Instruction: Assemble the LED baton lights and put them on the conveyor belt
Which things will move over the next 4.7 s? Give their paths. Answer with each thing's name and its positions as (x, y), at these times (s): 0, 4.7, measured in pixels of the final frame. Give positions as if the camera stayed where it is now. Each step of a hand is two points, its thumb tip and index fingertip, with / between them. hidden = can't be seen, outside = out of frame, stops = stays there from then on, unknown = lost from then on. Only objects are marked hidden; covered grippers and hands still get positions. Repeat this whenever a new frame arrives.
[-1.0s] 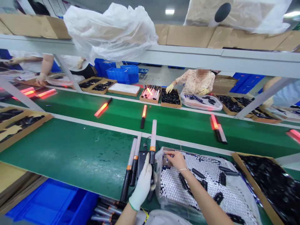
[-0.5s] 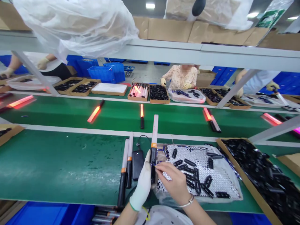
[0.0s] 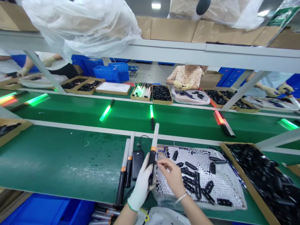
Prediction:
LED baton with black handle: (153, 152) (185, 145)
left hand: (152, 164)/(148, 155) (170, 159)/(164, 151)
right hand: (159, 162)/(156, 162) (178, 158)/(177, 149)

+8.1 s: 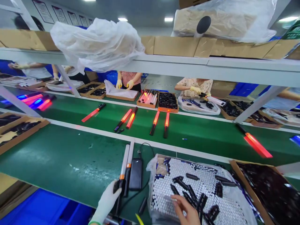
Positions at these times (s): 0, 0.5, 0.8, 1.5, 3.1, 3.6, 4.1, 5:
LED baton with black handle: (122, 178) (117, 172) (116, 167) (110, 160) (162, 157) (159, 154) (155, 151) (152, 154)
left hand: (118, 188)/(118, 181) (114, 188)/(111, 178) (110, 184)/(109, 175) (111, 172)/(108, 166) (163, 184)/(157, 165) unknown
right hand: (174, 202)/(171, 200) (167, 209)/(162, 206) (159, 166)/(156, 167) (156, 163)/(157, 161) (163, 191)/(164, 189) (166, 164)/(164, 165) (160, 168)/(159, 165) (170, 175)/(168, 175)

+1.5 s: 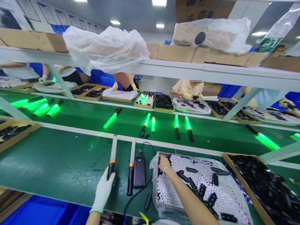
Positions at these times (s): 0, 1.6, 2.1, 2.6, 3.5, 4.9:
LED baton with black handle: (112, 161) (166, 152) (163, 149) (159, 147) (155, 150) (160, 150)
left hand: (115, 171)/(111, 166) (169, 175)/(162, 160) unknown
right hand: (158, 161)/(159, 159) (170, 182)/(171, 179) (168, 160)/(166, 161) (165, 161)/(164, 160) (172, 169)/(170, 170) (163, 171)/(162, 171)

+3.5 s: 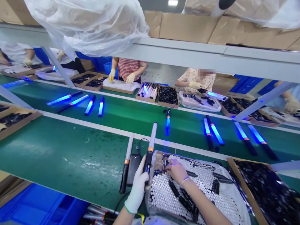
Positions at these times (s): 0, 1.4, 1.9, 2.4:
LED baton with black handle: (150, 151) (155, 153) (166, 161) (182, 157)
left hand: (150, 174)/(145, 157) (148, 167)/(152, 159) (159, 181)/(160, 170) (187, 178)/(171, 163)
right hand: (168, 171)/(166, 171) (155, 181)/(154, 179) (164, 189)/(158, 184) (198, 186)/(193, 182)

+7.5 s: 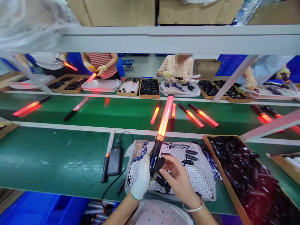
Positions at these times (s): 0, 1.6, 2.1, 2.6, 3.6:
LED baton with black handle: hidden (121, 104) (119, 118) stops
LED baton with black handle: (108, 156) (108, 156) (113, 157) (112, 151) (133, 148)

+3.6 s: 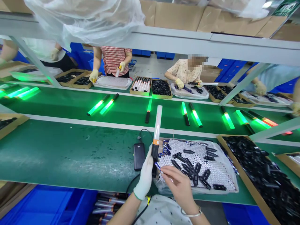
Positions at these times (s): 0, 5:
LED baton with black handle: (156, 142) (183, 142)
left hand: (152, 157)/(152, 146) (213, 147)/(200, 145)
right hand: (163, 174)/(160, 171) (247, 137)/(239, 134)

